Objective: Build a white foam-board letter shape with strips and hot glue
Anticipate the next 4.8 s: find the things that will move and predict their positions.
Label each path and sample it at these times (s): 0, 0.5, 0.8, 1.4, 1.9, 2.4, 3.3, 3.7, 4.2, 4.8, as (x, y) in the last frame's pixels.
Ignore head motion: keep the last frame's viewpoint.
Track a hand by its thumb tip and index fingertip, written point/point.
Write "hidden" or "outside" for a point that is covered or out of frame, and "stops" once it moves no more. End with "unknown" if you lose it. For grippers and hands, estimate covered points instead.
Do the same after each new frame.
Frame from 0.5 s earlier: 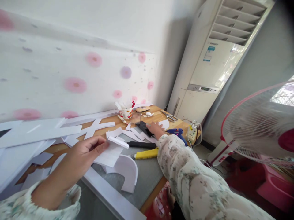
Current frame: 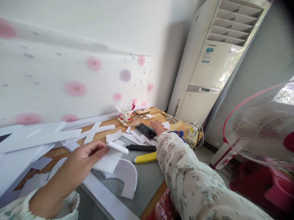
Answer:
curved white foam strip: (111, 157) (111, 159) (118, 171) (117, 175) stops
left hand: (108, 146)/(106, 155) (109, 148)/(106, 156) (120, 161)/(118, 164) (110, 161)/(112, 163) (111, 167)/(111, 170) (108, 168)/(109, 173) stops
right hand: (149, 124)/(151, 121) (146, 110)/(147, 110) (131, 169)/(117, 162) (130, 175)/(126, 180) (130, 176)/(127, 185) (130, 177)/(126, 186) (128, 182)/(126, 185) (129, 182)/(126, 184) (129, 181)/(125, 184) (134, 178)/(125, 187)

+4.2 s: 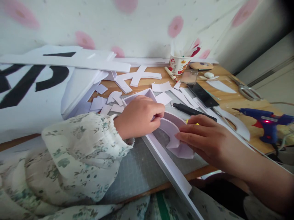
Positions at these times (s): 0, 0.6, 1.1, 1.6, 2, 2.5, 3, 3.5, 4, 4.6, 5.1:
left hand: (158, 116)/(159, 120) (158, 117)/(160, 122) (158, 117)/(159, 122) (158, 118)/(166, 122) (158, 116)/(164, 122) (157, 116)/(164, 122) (157, 120)/(164, 122) (159, 119)/(164, 124) (159, 119)/(165, 123) (160, 119)/(166, 122) (156, 120)/(160, 123)
right hand: (186, 142)/(176, 140) (189, 140)/(175, 142) (186, 142)/(176, 143) (184, 141)/(177, 143) (182, 141)/(178, 145) (182, 139)/(177, 144) (184, 138)/(178, 144) (184, 137)/(178, 144) (185, 138)/(176, 142) (185, 138)/(176, 142) (184, 138)/(181, 145)

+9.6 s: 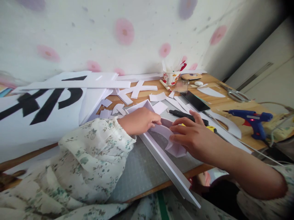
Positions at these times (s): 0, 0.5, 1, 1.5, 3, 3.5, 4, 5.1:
blue hot glue gun: (252, 119) (252, 119) (252, 119) (252, 119) (252, 119) (250, 115) (257, 111) (186, 125)
left hand: (153, 126)/(159, 127) (153, 126)/(159, 128) (153, 126)/(159, 128) (154, 126)/(159, 127) (153, 120)/(158, 122) (145, 114)/(149, 119) (147, 118)/(151, 120) (146, 119)/(152, 121)
right hand: (180, 138)/(175, 145) (180, 138)/(175, 145) (181, 138)/(175, 145) (181, 138)/(174, 145) outside/(279, 112) (258, 123)/(260, 129) (258, 121)/(269, 124) (184, 135)/(179, 130)

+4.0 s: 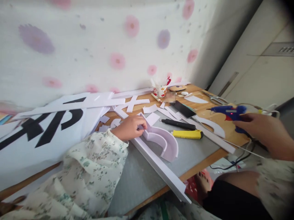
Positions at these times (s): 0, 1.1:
blue hot glue gun: (232, 113) (176, 131)
right hand: (234, 121)/(242, 123) (174, 140)/(170, 137)

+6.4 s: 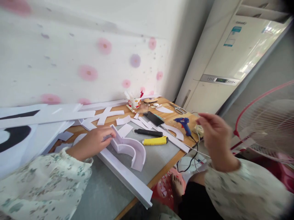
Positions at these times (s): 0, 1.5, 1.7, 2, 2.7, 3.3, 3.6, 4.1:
short flat white foam strip: (123, 120) (123, 120) (129, 121) (145, 123) (145, 175) (144, 175) (144, 174) (145, 173)
left hand: (111, 137)/(114, 138) (90, 157)/(97, 156) (91, 156)/(97, 154) (100, 155)/(101, 149) (131, 168)/(131, 169) (133, 164)/(128, 170) (133, 162)/(129, 166) (136, 163)/(137, 164)
right hand: (197, 119)/(198, 115) (124, 117)/(125, 114) unknown

